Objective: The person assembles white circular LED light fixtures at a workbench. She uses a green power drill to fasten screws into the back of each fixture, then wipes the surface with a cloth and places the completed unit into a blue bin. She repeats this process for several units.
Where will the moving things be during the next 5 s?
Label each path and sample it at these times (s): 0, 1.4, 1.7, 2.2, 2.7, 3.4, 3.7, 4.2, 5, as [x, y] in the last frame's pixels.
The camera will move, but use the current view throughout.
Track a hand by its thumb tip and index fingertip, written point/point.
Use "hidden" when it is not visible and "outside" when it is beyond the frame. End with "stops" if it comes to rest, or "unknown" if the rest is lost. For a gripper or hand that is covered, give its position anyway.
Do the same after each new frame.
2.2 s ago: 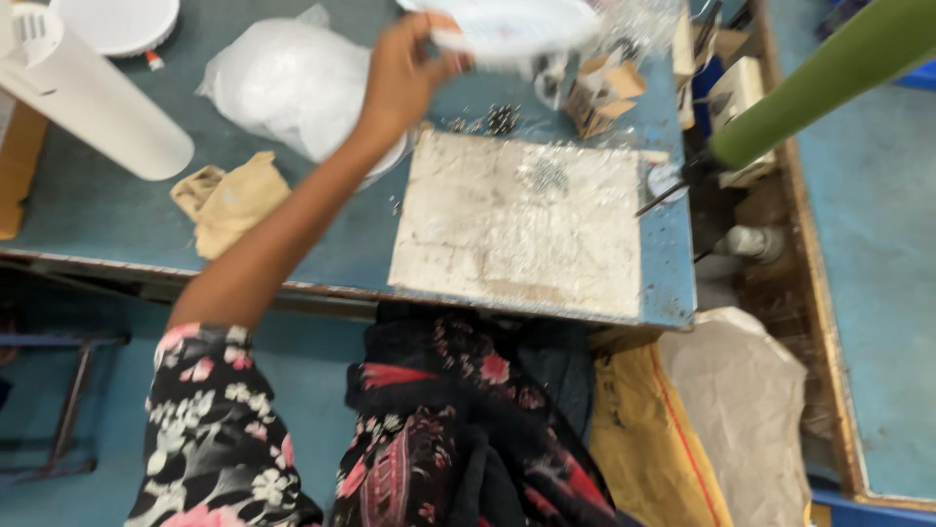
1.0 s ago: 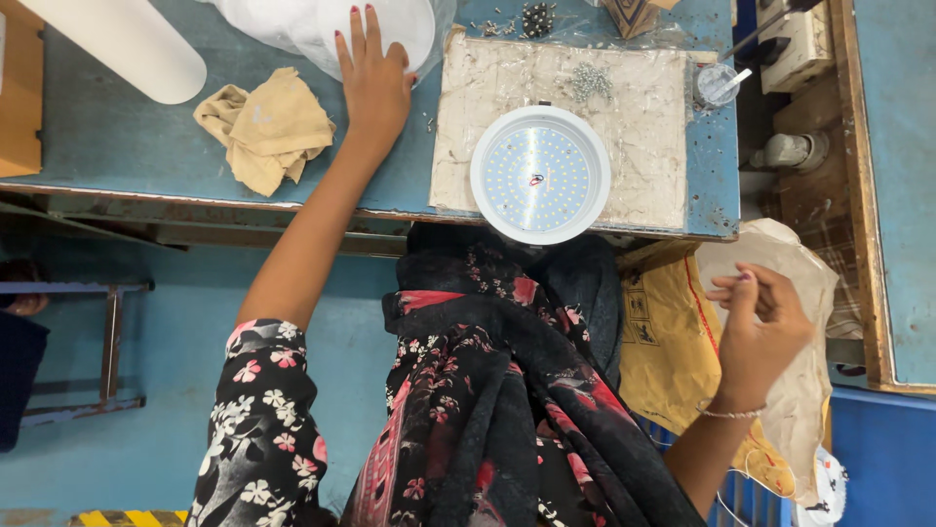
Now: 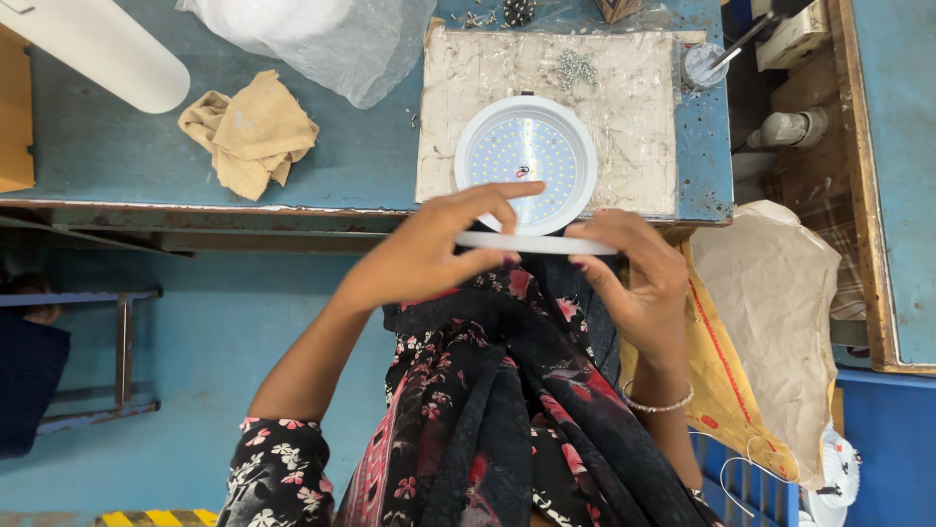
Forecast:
white diffuser disc: [535, 243] [433, 231] [449, 223] [427, 211] [428, 223] [427, 224] [378, 255] [271, 205] [557, 252]
beige cloth: [252, 133] [468, 152] [494, 168] [574, 112] [475, 129] [472, 133] [467, 111] [165, 103] [221, 90]
left hand: [507, 257]/[501, 234] [433, 146]/[437, 152] [470, 147]/[452, 162] [465, 147]/[457, 161] [456, 151]/[470, 146] [444, 153]/[454, 139] [408, 147]/[424, 143] [198, 126]/[174, 110] [525, 261]/[532, 248]
right hand: [574, 257]/[582, 233] [461, 227]/[470, 193] [482, 211]/[495, 203] [594, 130]/[603, 118] [473, 178]/[478, 140] [488, 164]/[484, 121] [489, 155]/[501, 106] [396, 222]/[412, 156] [592, 268]/[602, 241]

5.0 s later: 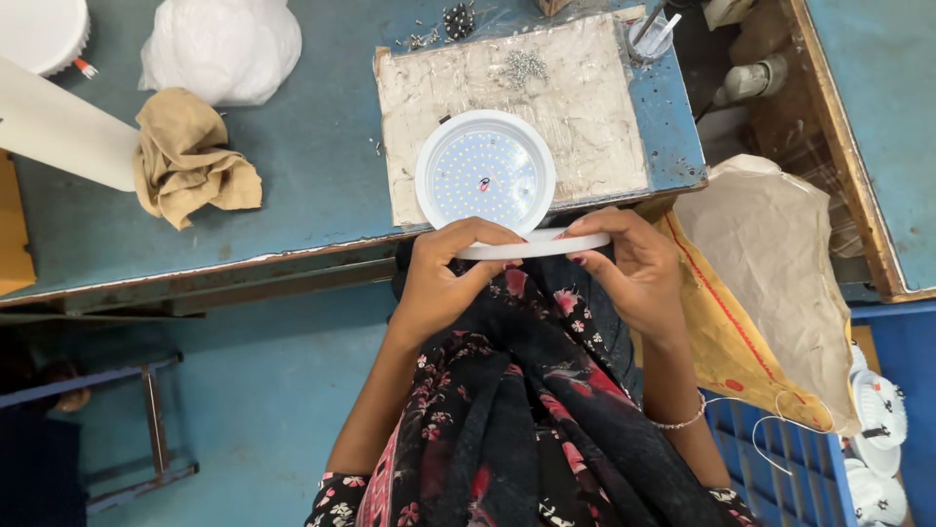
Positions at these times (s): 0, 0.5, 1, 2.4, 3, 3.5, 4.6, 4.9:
white round LED fixture housing: [486, 176] [486, 176] [492, 172] [519, 180] [505, 142] [508, 143] [505, 183] [504, 198]
white diffuser disc: [532, 246] [523, 239] [570, 238] [521, 235] [507, 178] [508, 171] hidden hidden
left hand: [507, 260]/[510, 247] [491, 259]/[488, 231] [480, 130]/[457, 129] [531, 212]/[522, 164] [508, 185]/[509, 127] [512, 165]/[516, 118] [514, 202]/[505, 138] [521, 213]/[510, 134]
right hand: [575, 255]/[580, 226] [579, 249]/[579, 227] [628, 256]/[624, 241] [567, 241]/[565, 229] [544, 169]/[550, 139] [534, 159]/[551, 126] [538, 197]/[537, 156] [529, 193]/[520, 167]

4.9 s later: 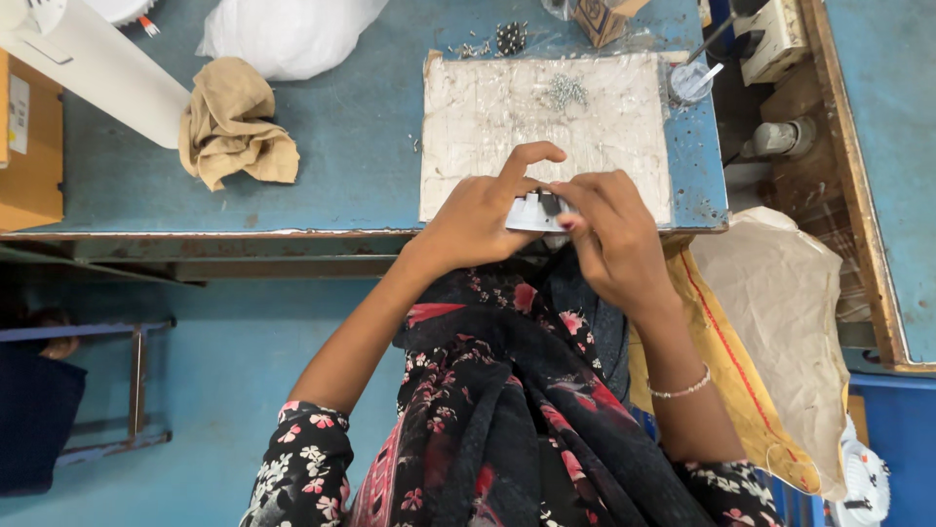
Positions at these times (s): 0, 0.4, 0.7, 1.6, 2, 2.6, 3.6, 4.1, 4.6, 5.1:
white round LED fixture housing: [537, 212] [540, 221] [537, 221] [549, 214] [553, 215] [553, 213] [541, 204] [557, 202] [552, 202] [562, 191]
green power drill: outside outside outside hidden hidden hidden hidden hidden [822, 13] [836, 151]
left hand: [549, 230]/[551, 153] [552, 237]/[546, 157] [541, 238]/[526, 168] [537, 233]/[546, 195] [542, 235]/[548, 201] [544, 231]/[556, 196] [565, 219]/[566, 176] [556, 219]/[560, 180] [548, 225]/[551, 186] [567, 212]/[567, 171]
right hand: [562, 212]/[556, 186] [567, 175]/[569, 194] [564, 170]/[570, 194] [597, 120]/[590, 113] [569, 119]/[578, 117] [573, 113]/[577, 113] [569, 209]/[578, 200] [717, 70]/[747, 45] outside [928, 84]/[909, 129]

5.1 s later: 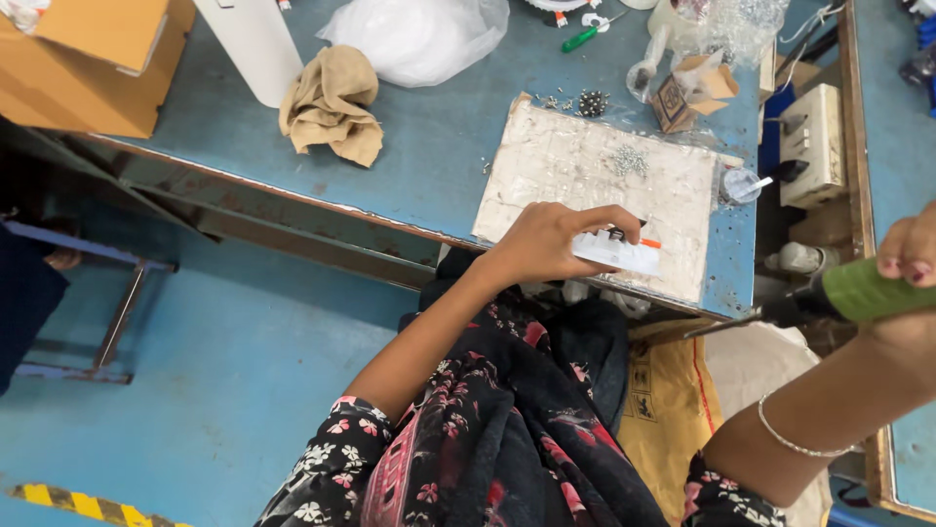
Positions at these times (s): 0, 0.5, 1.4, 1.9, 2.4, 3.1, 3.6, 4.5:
white round LED fixture housing: [616, 250] [614, 247] [612, 253] [612, 252] [622, 249] [548, 229] [570, 227] [590, 242]
green power drill: [863, 290] [844, 302] [841, 296] [840, 289] [855, 298] [857, 168] [888, 117] [888, 117]
left hand: [615, 270]/[627, 234] [613, 268]/[626, 231] [606, 273]/[626, 236] [611, 270]/[630, 235] [626, 269]/[633, 231] [531, 220]/[524, 191] [525, 208]/[519, 174] [588, 259]/[617, 193]
right hand: outside/[932, 288] outside/[906, 288] outside/[910, 325] outside/[901, 303] outside outside/[870, 122] [620, 264]/[619, 234] [588, 262]/[599, 224]

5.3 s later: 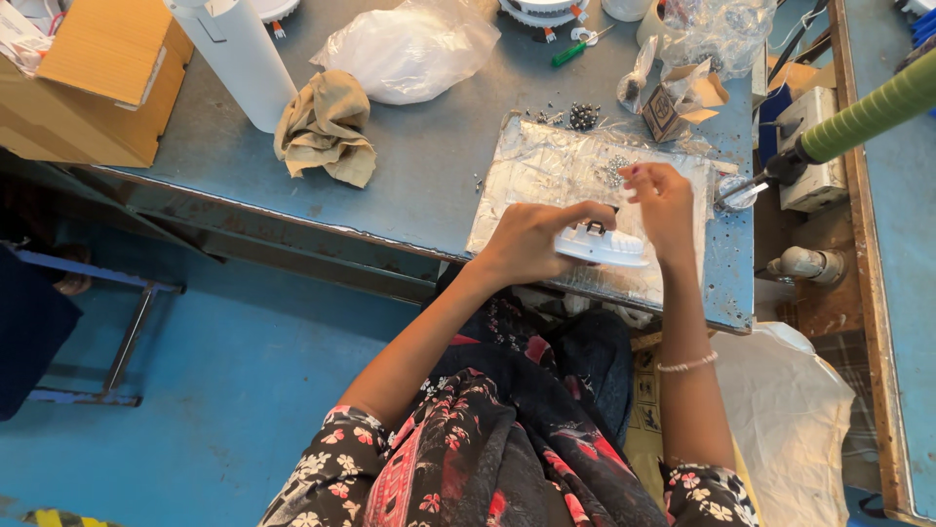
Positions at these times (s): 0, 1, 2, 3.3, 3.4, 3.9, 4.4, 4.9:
white round LED fixture housing: [601, 246] [601, 253] [583, 258] [603, 242] [604, 241] [610, 242] stops
green power drill: [863, 117] [863, 117] [863, 117] [863, 117] [863, 117] [863, 117] [852, 96] [880, 291]
left hand: [586, 256]/[606, 220] [601, 275]/[608, 237] [591, 265]/[605, 239] [623, 265]/[630, 218] [623, 264]/[630, 216] [616, 260]/[622, 221] [593, 255]/[617, 228] [606, 263]/[614, 231]
right hand: [637, 172]/[625, 177] [618, 179]/[624, 180] [611, 274]/[610, 268] [630, 247]/[631, 239] [630, 246]/[633, 239] [731, 170]/[740, 156] outside/[933, 50] outside

